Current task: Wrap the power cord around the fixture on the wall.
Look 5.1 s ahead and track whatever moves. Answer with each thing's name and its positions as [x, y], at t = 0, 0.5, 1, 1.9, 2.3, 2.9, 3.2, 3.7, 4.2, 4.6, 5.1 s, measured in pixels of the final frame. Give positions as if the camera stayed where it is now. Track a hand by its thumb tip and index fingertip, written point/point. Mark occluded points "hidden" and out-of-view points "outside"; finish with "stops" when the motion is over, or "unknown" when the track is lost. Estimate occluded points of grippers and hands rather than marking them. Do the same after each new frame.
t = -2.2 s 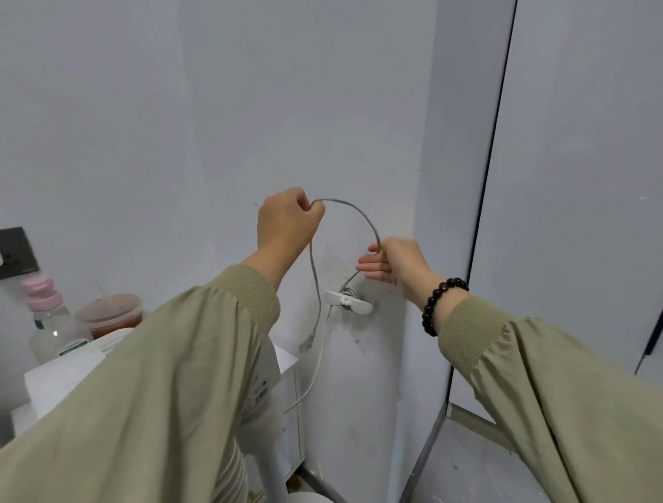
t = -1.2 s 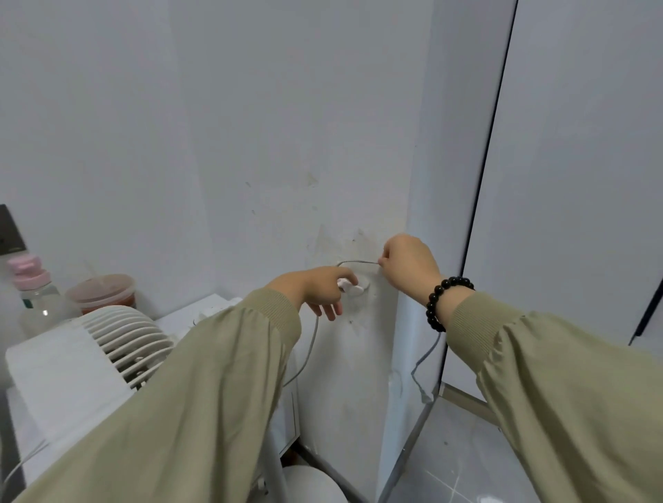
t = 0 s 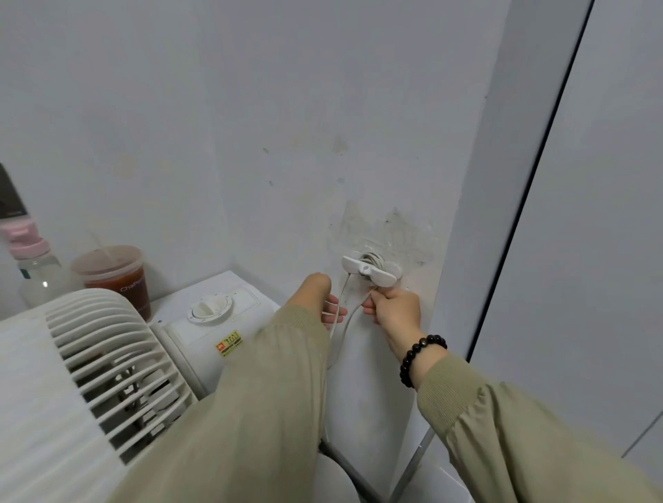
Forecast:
white power cord with plug: [371, 259] [370, 259] [369, 258] [359, 222] [370, 212] [365, 218] [370, 215] [364, 253] [384, 246] [380, 264] [370, 261]
left hand: [323, 287]/[337, 305] [315, 268]/[347, 288] [327, 212]/[353, 233] [325, 151]/[349, 156] [327, 194]/[344, 161] [329, 174]/[311, 191] [333, 164]/[324, 184] [327, 298]/[342, 296] [348, 279]/[384, 271] [338, 275]/[382, 273] [322, 278]/[323, 287]
right hand: [374, 292]/[366, 293] [367, 296]/[363, 292] [401, 270]/[388, 252] [378, 240]/[372, 208] [379, 214]/[368, 235] [371, 231]/[371, 233] [377, 230]/[373, 233] [390, 246]/[379, 243] [417, 242]/[411, 249] [419, 276]/[408, 284] [381, 304]/[371, 311]

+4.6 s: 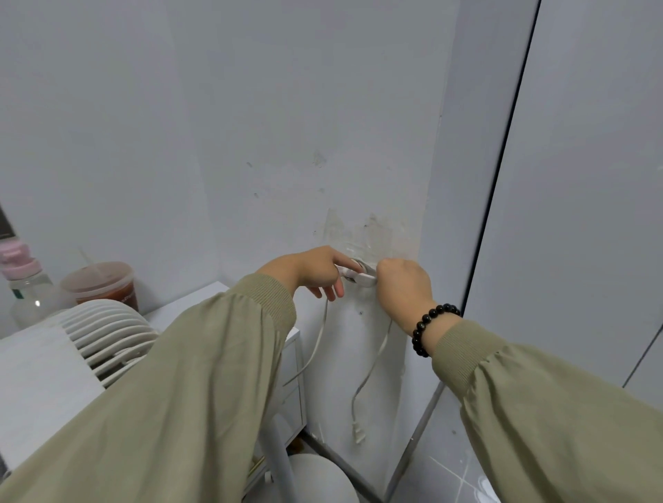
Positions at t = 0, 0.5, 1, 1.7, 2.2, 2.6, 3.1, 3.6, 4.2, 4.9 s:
white power cord with plug: [362, 264] [353, 263] [353, 263] [353, 262] [348, 261] [348, 260] [344, 224] [348, 257] [365, 269] [350, 263]
left hand: [323, 277]/[364, 273] [309, 282]/[310, 290] [309, 289]/[333, 312] [310, 235]/[333, 246] [325, 225]/[334, 218] [306, 192]/[319, 178] [327, 187]/[335, 184] [329, 238]/[338, 249] [336, 276]/[366, 274] [310, 286]/[323, 304]
right hand: [397, 273]/[388, 282] [365, 302]/[356, 310] [371, 291]/[350, 288] [374, 278]/[354, 289] [368, 268]/[355, 254] [377, 279]/[353, 264] [351, 248]/[337, 239] [365, 255]/[357, 244] [396, 278]/[389, 287] [359, 289]/[349, 287]

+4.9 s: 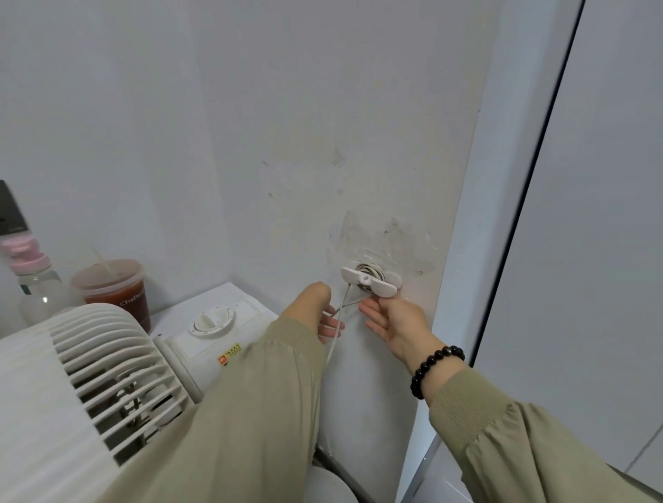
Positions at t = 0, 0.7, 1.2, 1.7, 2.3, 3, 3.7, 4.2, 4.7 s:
white power cord with plug: [368, 271] [369, 269] [361, 267] [361, 269] [354, 263] [366, 267] [370, 270] stops
left hand: [323, 294]/[337, 314] [334, 266]/[346, 273] [345, 259]/[350, 257] [342, 222]/[341, 216] [365, 210]/[353, 205] [358, 265]/[353, 273] [353, 267]/[353, 267] [364, 276]/[354, 277] [364, 278]/[354, 279]
right hand: [376, 300]/[366, 297] [396, 296]/[392, 313] [390, 295]/[366, 270] [386, 293]/[372, 278] [374, 261]/[361, 233] [392, 244]/[388, 250] [389, 283]/[391, 299] [368, 318]/[360, 319] [371, 295]/[362, 318]

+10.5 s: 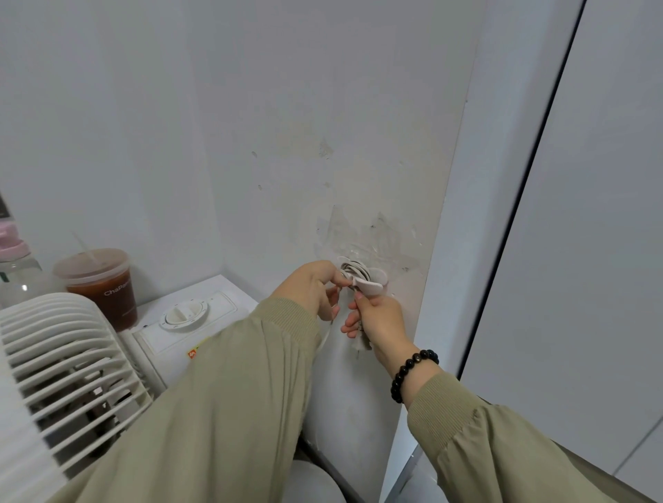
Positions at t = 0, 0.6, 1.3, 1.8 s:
left hand: [351, 292]/[348, 284] [341, 282]/[343, 281] [338, 292]/[369, 291] [318, 276]/[329, 268]
right hand: [356, 293]/[350, 309] [357, 290]/[350, 308] [403, 288]/[390, 286] [369, 248]/[361, 235]

